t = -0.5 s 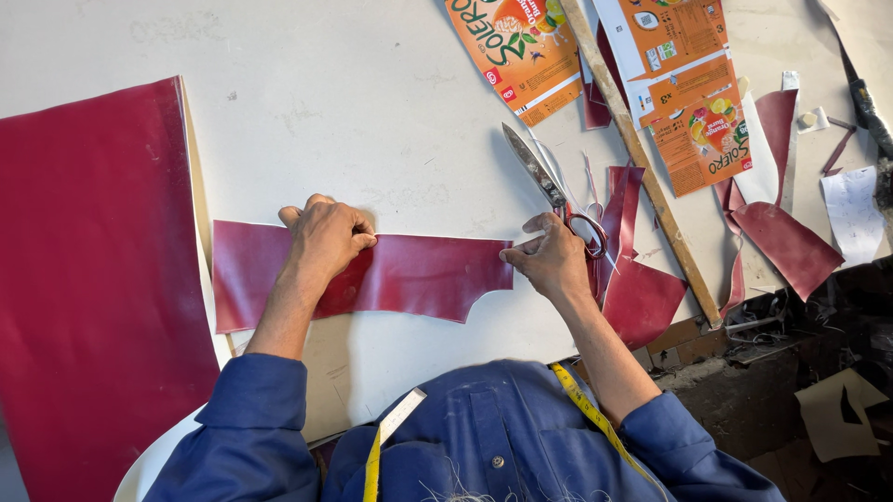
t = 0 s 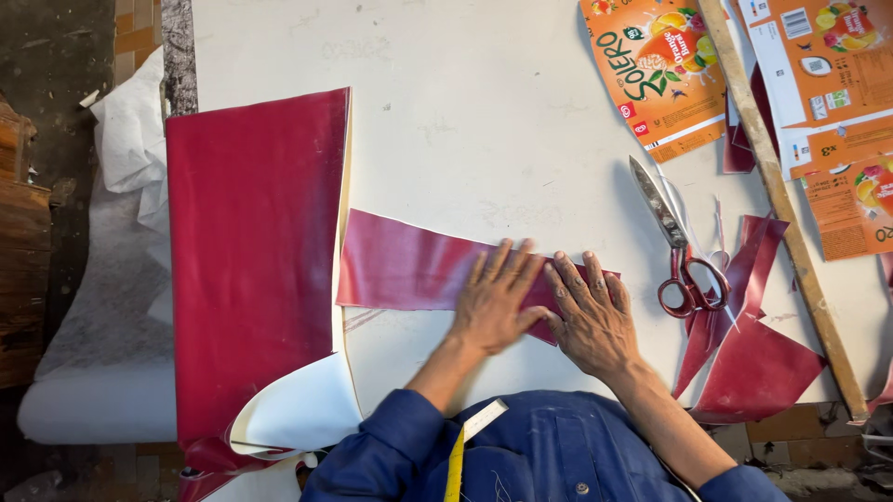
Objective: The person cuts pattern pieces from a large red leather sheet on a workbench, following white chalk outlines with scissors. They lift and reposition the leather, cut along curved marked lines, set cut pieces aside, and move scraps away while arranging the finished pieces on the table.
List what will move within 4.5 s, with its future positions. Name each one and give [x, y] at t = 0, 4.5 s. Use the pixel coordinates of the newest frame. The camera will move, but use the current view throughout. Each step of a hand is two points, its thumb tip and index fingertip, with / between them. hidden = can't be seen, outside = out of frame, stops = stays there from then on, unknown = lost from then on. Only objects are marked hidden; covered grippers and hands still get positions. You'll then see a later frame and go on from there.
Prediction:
long red leather pattern piece with curved neckline: [472, 275] [570, 211]
left hand: [539, 301]/[532, 248] outside/[713, 482]
right hand: [544, 314]/[549, 267] outside

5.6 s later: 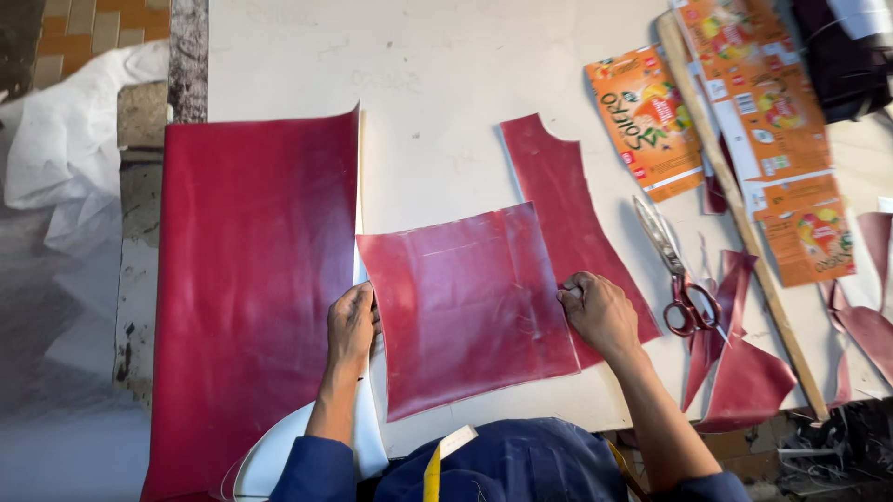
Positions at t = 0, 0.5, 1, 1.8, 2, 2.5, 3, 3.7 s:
squarish red leather piece with white backing: [467, 308] [468, 311] [462, 263] [459, 271] [461, 283] [458, 275] [457, 275] [447, 247]
left hand: [371, 276]/[388, 286] [395, 316]/[388, 311] [393, 347]/[368, 314] [422, 348]/[406, 321] [417, 361]/[407, 340] [415, 345]/[408, 328] [421, 345]/[408, 328] [420, 299]/[404, 283]
right hand: [561, 295]/[570, 289] [552, 292]/[551, 284] [555, 302]/[568, 310] [553, 333]/[564, 342] [564, 350]/[571, 357] [561, 340]/[570, 347] [583, 334]/[598, 295] [583, 328]/[600, 291]

